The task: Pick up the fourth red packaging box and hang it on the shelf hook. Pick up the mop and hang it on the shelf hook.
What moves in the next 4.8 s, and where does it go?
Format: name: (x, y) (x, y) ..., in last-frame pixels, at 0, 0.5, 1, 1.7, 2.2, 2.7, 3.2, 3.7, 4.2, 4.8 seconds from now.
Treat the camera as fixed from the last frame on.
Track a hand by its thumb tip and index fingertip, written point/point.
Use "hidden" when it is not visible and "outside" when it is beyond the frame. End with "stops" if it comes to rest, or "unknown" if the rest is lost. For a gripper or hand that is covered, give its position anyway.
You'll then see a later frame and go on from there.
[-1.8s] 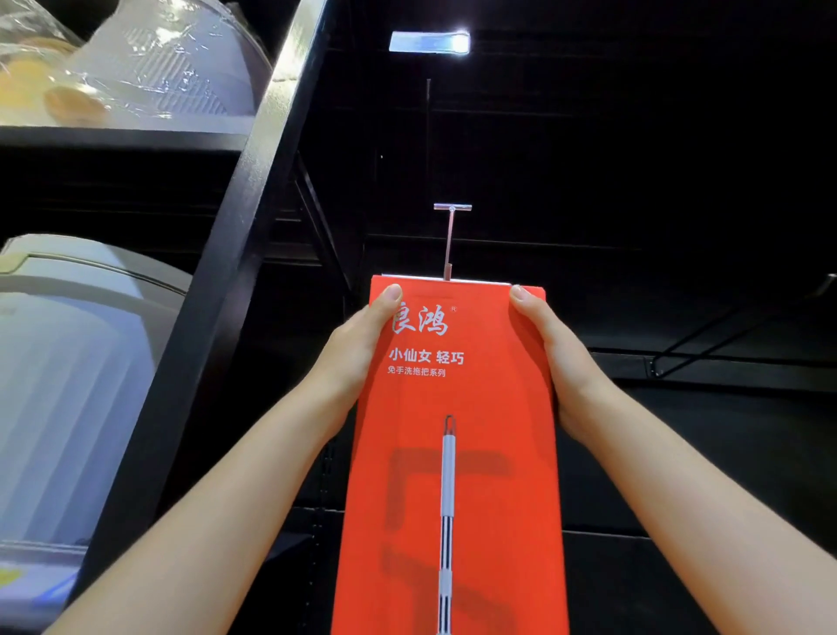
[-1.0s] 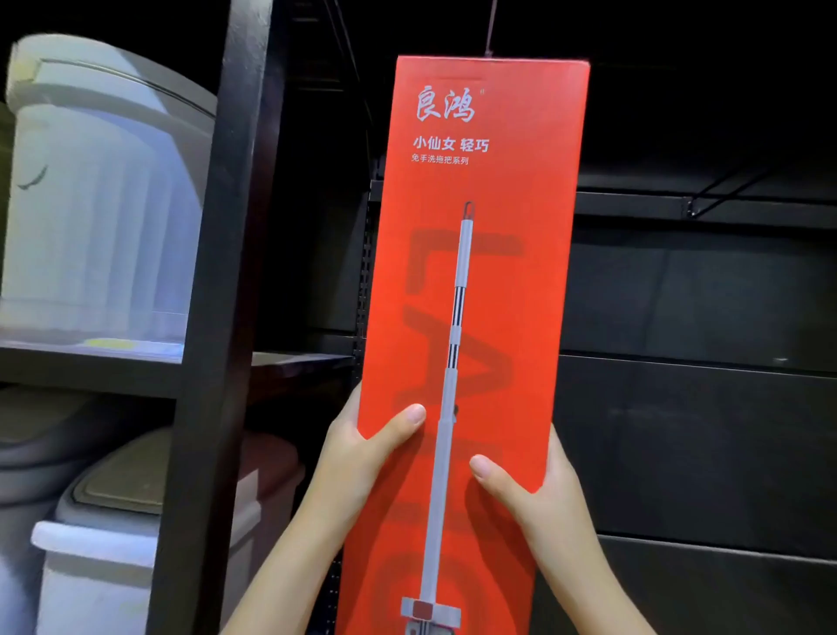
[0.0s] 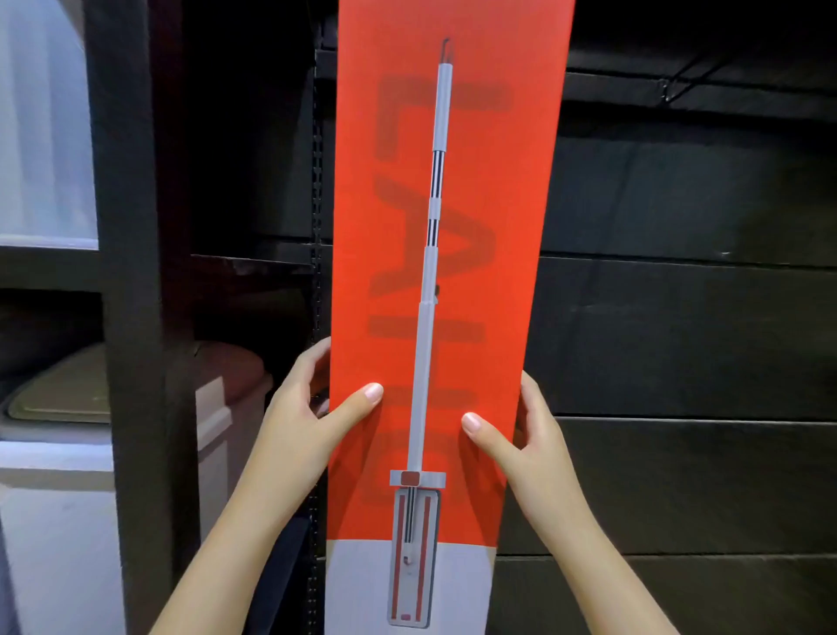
red mop packaging box: (434, 275) (500, 341) stops
left hand: (380, 387)/(349, 329) outside unknown
right hand: (461, 419)/(492, 355) outside unknown

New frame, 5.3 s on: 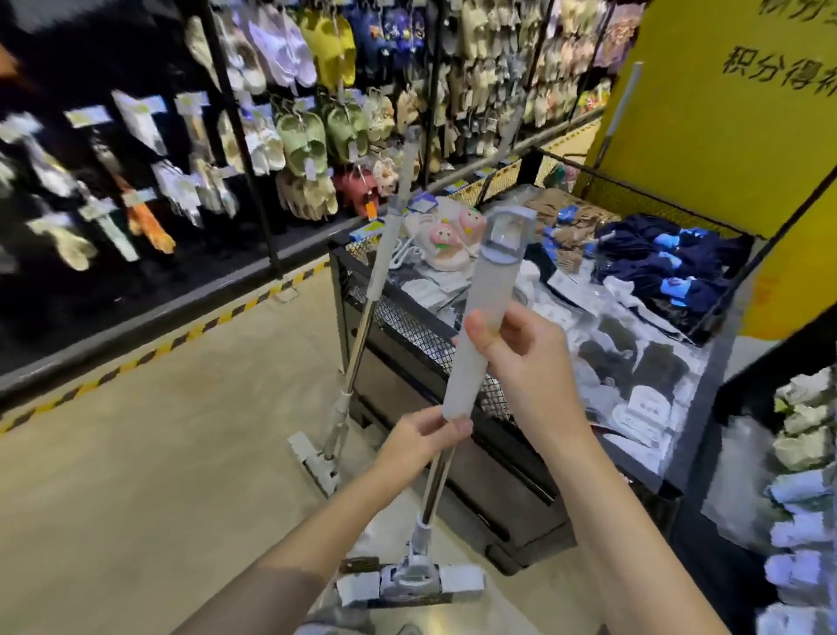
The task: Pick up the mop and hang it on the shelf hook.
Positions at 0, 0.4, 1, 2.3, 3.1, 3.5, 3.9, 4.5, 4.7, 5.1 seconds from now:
white mop with steel pole: (433, 498) (315, 497) outside outside outside outside outside hidden hidden hidden
left hand: (468, 424)/(475, 426) (250, 412)/(264, 421) outside unknown
right hand: (466, 309)/(464, 329) (85, 269)/(132, 300) unknown

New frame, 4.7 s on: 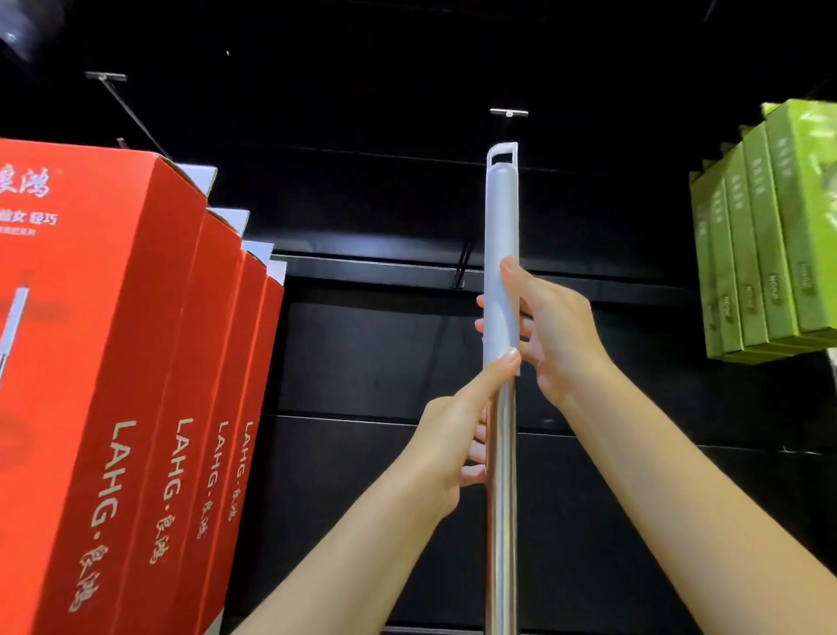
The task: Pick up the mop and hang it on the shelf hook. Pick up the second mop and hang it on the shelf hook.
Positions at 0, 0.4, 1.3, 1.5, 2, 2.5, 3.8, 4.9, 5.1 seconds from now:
white mop with steel pole: (501, 550) (489, 550) (461, 559) (458, 552) (449, 544) (446, 536) (445, 579) (445, 598) (445, 598)
left hand: (513, 357)/(509, 403) (499, 371)/(500, 416) (472, 389)/(468, 425) (469, 392)/(468, 429) (458, 398)/(455, 428) (456, 400)/(453, 428) (455, 490)/(455, 483) outside/(533, 634) outside
right hand: (502, 257)/(492, 280) (490, 288)/(482, 305) (468, 322)/(463, 335) (464, 328)/(459, 342) (453, 344)/(450, 357) (452, 350)/(449, 362) (447, 420)/(438, 424) outside outside

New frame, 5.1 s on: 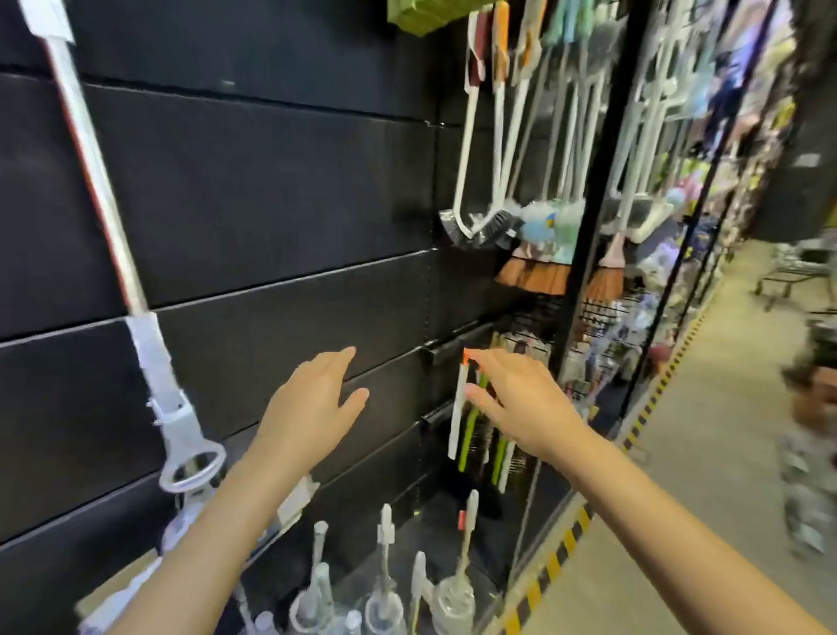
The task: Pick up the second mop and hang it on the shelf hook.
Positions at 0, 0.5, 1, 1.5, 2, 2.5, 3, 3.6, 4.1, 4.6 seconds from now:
left hand: (366, 383)/(352, 339) outside/(721, 614) outside outside outside outside outside outside outside outside
right hand: (464, 380)/(467, 345) outside outside outside outside outside outside outside outside outside

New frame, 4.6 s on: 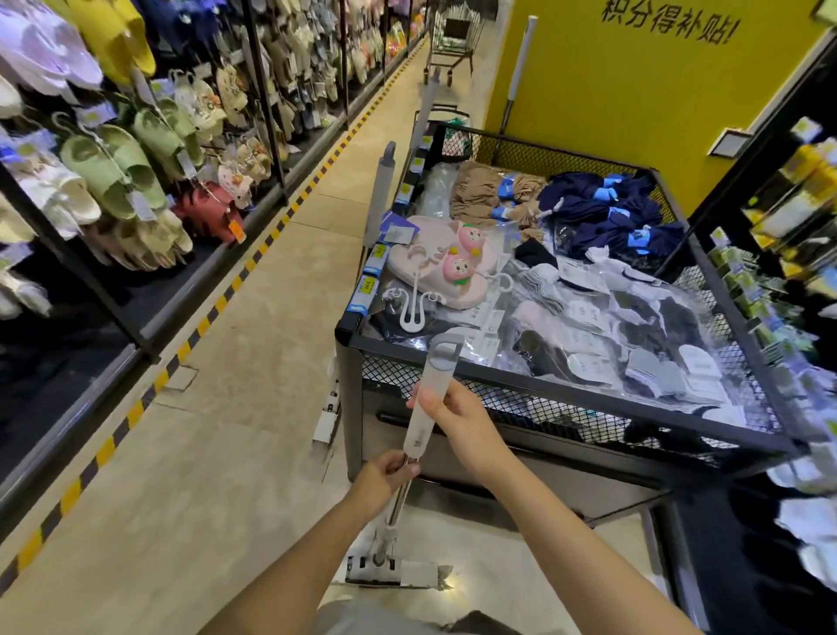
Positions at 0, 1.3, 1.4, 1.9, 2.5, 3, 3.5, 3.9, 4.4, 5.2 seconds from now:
white mop with steel pole: (396, 508) outside outside hidden hidden hidden hidden hidden hidden hidden

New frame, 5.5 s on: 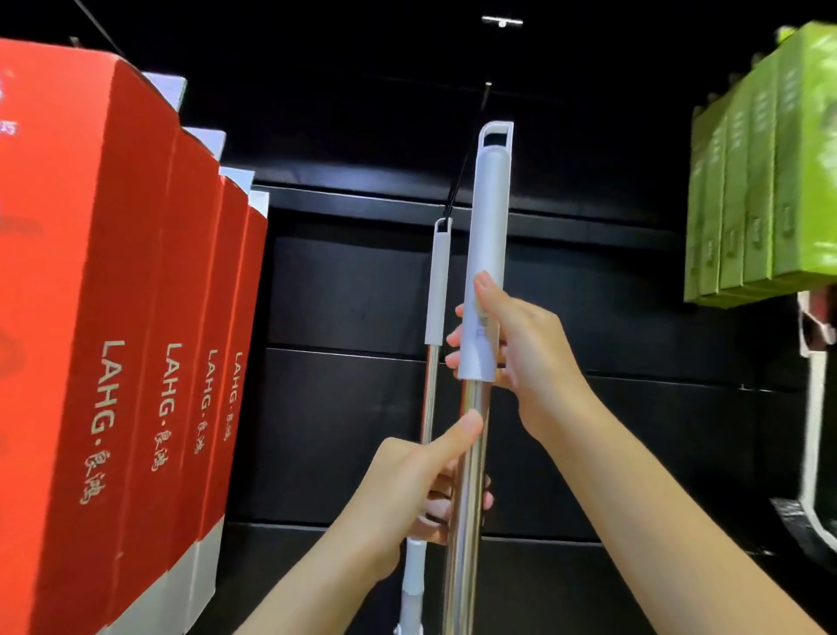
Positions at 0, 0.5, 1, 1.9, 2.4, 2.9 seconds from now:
white mop with steel pole: (462, 576) (467, 452) (458, 458) (444, 459) (438, 462) (435, 464)
left hand: (480, 416)/(492, 484) (479, 334)/(483, 394) (473, 343)/(473, 400) (455, 355)/(458, 394) (448, 358)/(447, 394) (444, 359)/(442, 391)
right hand: (474, 274)/(455, 306) (475, 209)/(452, 243) (466, 237)/(448, 267) (449, 265)/(440, 284) (443, 277)/(437, 297) (440, 286)/(433, 305)

